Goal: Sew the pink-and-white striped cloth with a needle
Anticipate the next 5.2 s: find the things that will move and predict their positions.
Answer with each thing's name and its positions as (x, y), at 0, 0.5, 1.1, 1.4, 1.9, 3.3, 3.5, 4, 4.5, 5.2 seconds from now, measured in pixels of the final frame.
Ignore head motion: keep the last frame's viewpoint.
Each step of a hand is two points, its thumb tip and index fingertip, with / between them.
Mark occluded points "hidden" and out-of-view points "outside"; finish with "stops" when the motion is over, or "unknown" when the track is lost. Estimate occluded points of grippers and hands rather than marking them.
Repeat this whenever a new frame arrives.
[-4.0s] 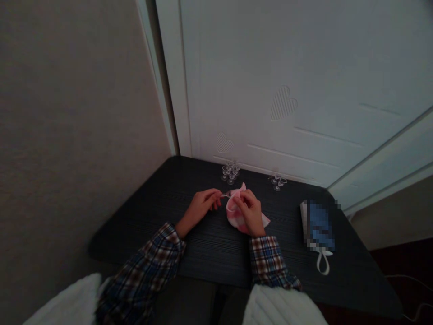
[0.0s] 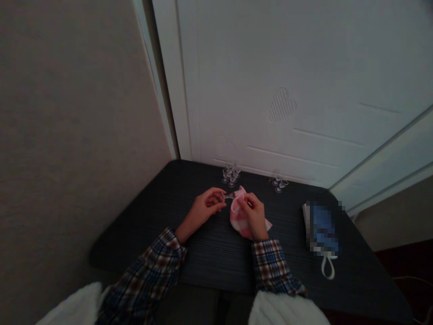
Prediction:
left hand: (226, 206)/(225, 195) (222, 201)/(224, 200) (223, 202)/(224, 199) (220, 198)/(224, 197) (223, 200)/(224, 195) (221, 198)/(224, 195) (223, 200)/(224, 191) (224, 203)/(226, 193) (220, 196)/(223, 189) (222, 200)/(225, 192)

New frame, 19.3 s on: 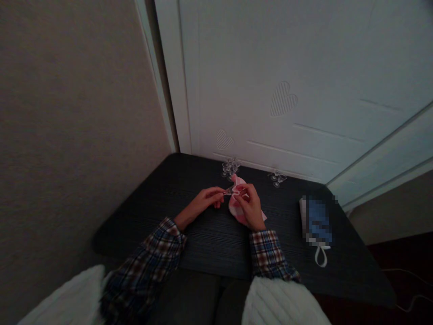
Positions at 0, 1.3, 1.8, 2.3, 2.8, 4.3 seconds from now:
right hand: (236, 196)/(237, 189) (235, 197)/(234, 196) (234, 197)/(234, 197) (231, 201)/(231, 205) stops

